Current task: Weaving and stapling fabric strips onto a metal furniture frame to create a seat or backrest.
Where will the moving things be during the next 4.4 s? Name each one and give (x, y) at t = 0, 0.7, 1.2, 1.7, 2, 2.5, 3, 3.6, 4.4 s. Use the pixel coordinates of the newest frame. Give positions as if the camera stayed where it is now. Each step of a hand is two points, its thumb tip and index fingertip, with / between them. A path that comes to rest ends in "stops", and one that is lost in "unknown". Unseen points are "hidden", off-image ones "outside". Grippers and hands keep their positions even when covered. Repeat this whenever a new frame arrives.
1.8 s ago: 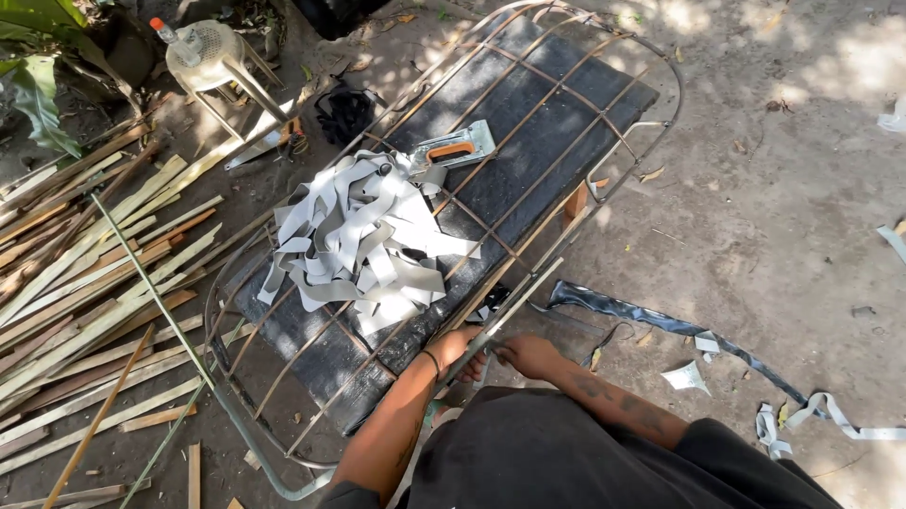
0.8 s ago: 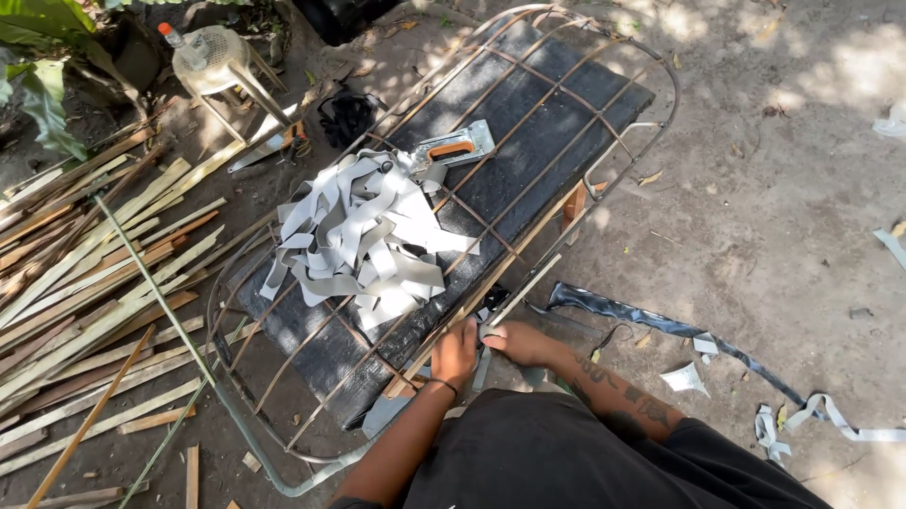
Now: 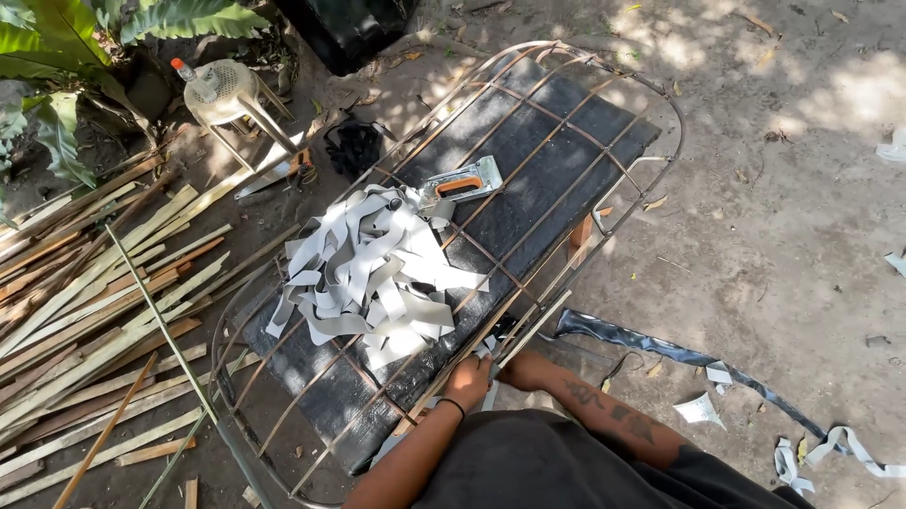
bent U-shaped rod, partly wrapped in grey: (265, 500) outside outside outside outside stops
grey fabric strip: (490, 368) (500, 363) (491, 374) (492, 348) (506, 359) (512, 366) (491, 375) (501, 353) (505, 361)
left hand: (491, 354)/(489, 375) (489, 353)/(490, 360) (500, 350)/(503, 379) (503, 357)/(491, 373) (503, 366)/(498, 364) (503, 367)/(497, 348) (504, 344)/(512, 368) (504, 362)/(503, 352) (506, 348)/(512, 378)
right hand: (497, 381)/(508, 384) (494, 368)/(513, 390) (497, 363)/(513, 372) (504, 344)/(510, 391) (497, 337)/(510, 375) (529, 376)/(544, 396) (487, 351)/(479, 348) (496, 331)/(512, 376) (516, 361)/(530, 375)

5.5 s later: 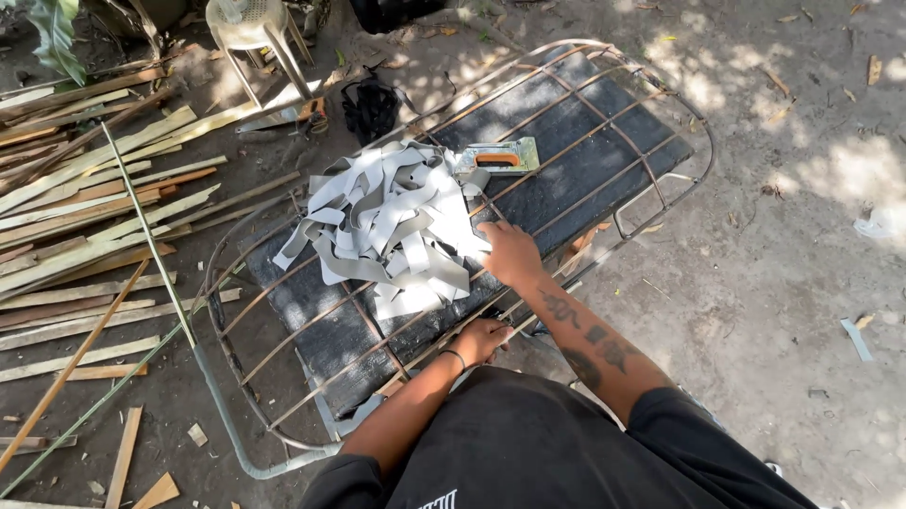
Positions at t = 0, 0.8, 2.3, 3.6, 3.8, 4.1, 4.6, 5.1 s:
grey fabric strip: (476, 243) (575, 223) (536, 281) (737, 359) (764, 369) (677, 324) (510, 328) (512, 342)
right hand: (476, 256)/(480, 233) (638, 220)/(674, 178) (585, 284)/(575, 270) unknown

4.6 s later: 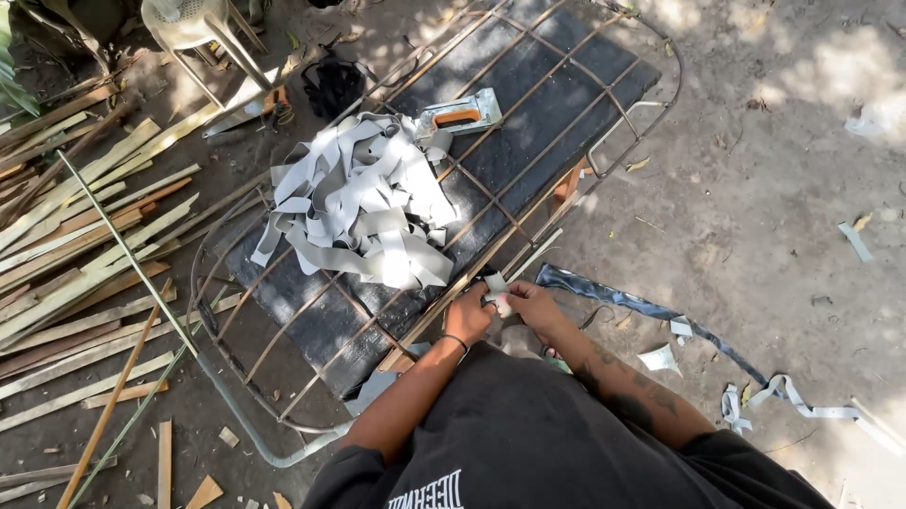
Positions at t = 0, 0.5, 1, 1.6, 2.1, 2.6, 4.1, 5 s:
bent U-shaped rod, partly wrapped in grey: (278, 462) (279, 465) (284, 461) (293, 456) (290, 460) (294, 452) (287, 455) (291, 443)
grey fabric strip: (497, 290) (501, 303) (489, 298) (495, 295) (500, 308) (487, 305) (553, 348) (484, 304)
left hand: (495, 302)/(492, 287) (498, 295)/(491, 291) (493, 300)/(483, 281) (488, 303)/(480, 290) (490, 305)/(478, 293) (496, 287)/(494, 308) (497, 306)/(494, 285) (491, 270)/(500, 310)
right hand: (505, 295)/(499, 297) (496, 286)/(504, 309) (493, 284)/(506, 308) (494, 285)/(509, 312) (506, 316)/(519, 332) (473, 286)/(471, 284) (530, 296)/(535, 288) (477, 288)/(475, 288)

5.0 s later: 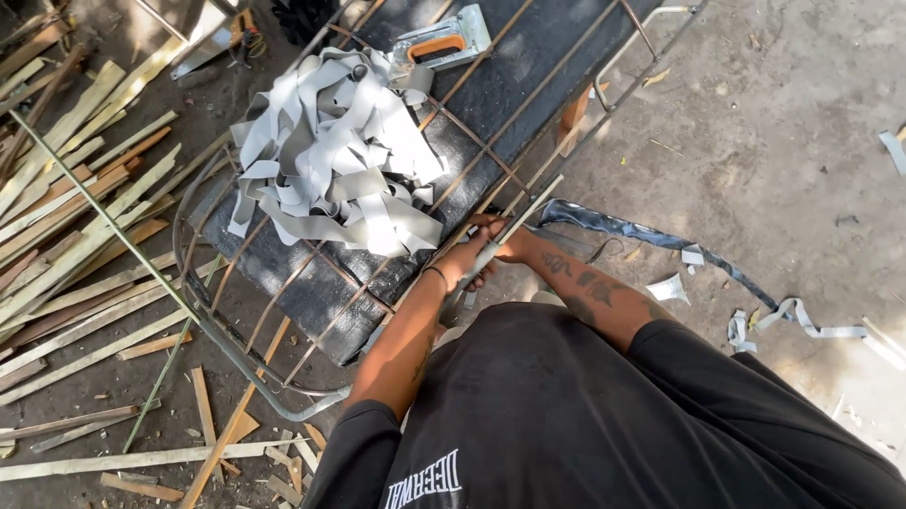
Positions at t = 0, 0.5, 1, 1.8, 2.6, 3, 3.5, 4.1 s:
bent U-shaped rod, partly wrapped in grey: (294, 417) (293, 421) (291, 422) (287, 430) (291, 426) (289, 426) (286, 422) (250, 394)
grey fabric strip: (480, 263) (486, 240) (489, 223) (499, 237) (496, 252) (502, 264) (494, 249) (483, 229)
left hand: (485, 227)/(496, 269) (489, 233)/(486, 262) (504, 255)/(489, 241) (498, 255)/(489, 234) (491, 260)/(488, 236) (492, 258)/(487, 236) (490, 230)/(501, 268) (490, 240)/(479, 253)
right hand: (471, 247)/(470, 244) (503, 254)/(501, 257) (521, 250)/(514, 260) (500, 228)/(499, 232) (514, 245)/(519, 234) (505, 258)/(525, 273) (479, 236)/(486, 245) (486, 227)/(487, 220)

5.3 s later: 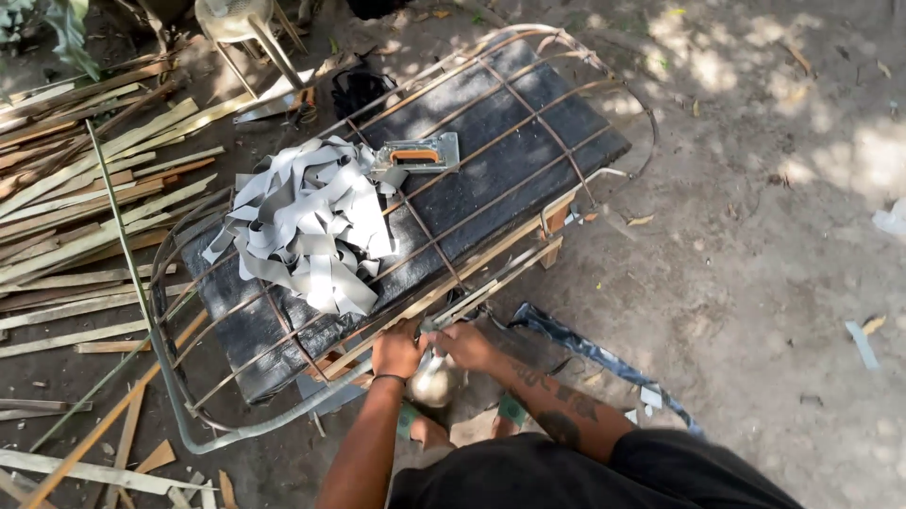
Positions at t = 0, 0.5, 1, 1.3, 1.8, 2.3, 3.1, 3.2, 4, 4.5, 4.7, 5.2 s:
bent U-shaped rod, partly wrapped in grey: (195, 448) (195, 445) (183, 447) (180, 440) (194, 439) (191, 450) (189, 447) (190, 450) (191, 448) (192, 450) (194, 445) (182, 424)
grey fabric strip: (430, 351) (438, 351) (430, 338) (423, 307) (457, 337) (448, 344) (438, 337) (433, 333) (469, 342) (442, 326) (455, 335) (438, 316)
left hand: (429, 333)/(419, 323) (439, 326)/(430, 334) (428, 311)/(425, 332) (429, 317)/(422, 334) (496, 408)/(502, 409) (429, 315)/(425, 321) (441, 306)/(445, 345) (437, 314)/(442, 331) (512, 412)/(508, 407) (434, 309)/(435, 318) (444, 309)/(439, 335) (442, 308)/(439, 331)
right hand: (432, 327)/(441, 354) (442, 337)/(459, 354) (434, 339)/(446, 350) (425, 301)/(422, 336) (428, 323)/(427, 344) (438, 328)/(439, 340) (429, 311)/(432, 323) (432, 313)/(424, 317) (426, 329)/(425, 345) (443, 331)/(461, 350) (455, 341)/(470, 361) (444, 324)/(447, 331)

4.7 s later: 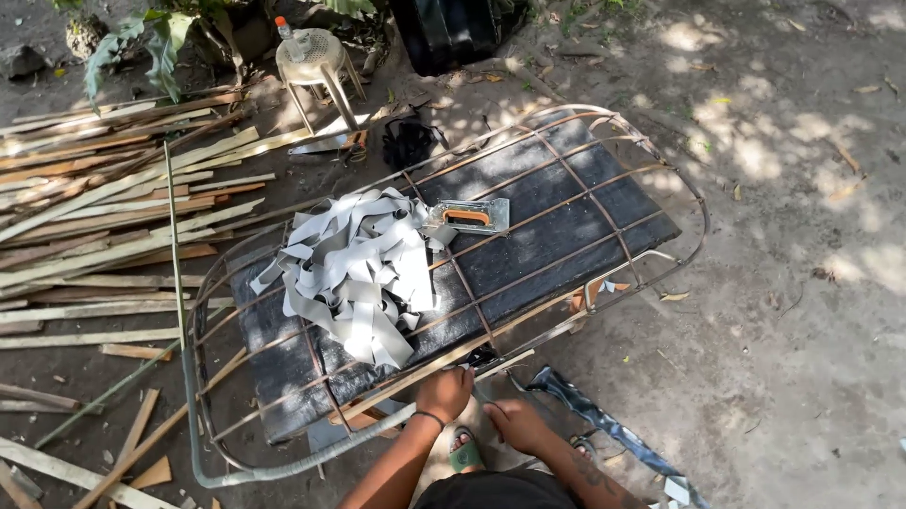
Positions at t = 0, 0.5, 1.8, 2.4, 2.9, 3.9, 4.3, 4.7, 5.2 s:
bent U-shaped rod, partly wrapped in grey: (204, 481) (195, 455) (213, 482) (195, 453) (214, 473) (217, 474) (215, 473) (226, 451) (228, 458)
grey fabric strip: (481, 397) (464, 374) (493, 400) (470, 362) (474, 381) (554, 428) (522, 400) (514, 371) (474, 362)
left hand: (473, 369)/(464, 395) (471, 367)/(465, 390) (470, 376)/(465, 395) (475, 356)/(463, 380) (492, 391)/(488, 409) (483, 360)/(471, 388) (496, 363)/(483, 402) (488, 346)/(483, 372) (493, 379)/(487, 394)
right hand: (481, 404)/(494, 428) (470, 382)/(472, 391) (494, 404)/(507, 420) (472, 373)/(473, 383) (466, 367)/(472, 379) (488, 387)/(484, 393) (473, 371)/(485, 388) (484, 385)/(495, 392) (480, 345)/(469, 377)

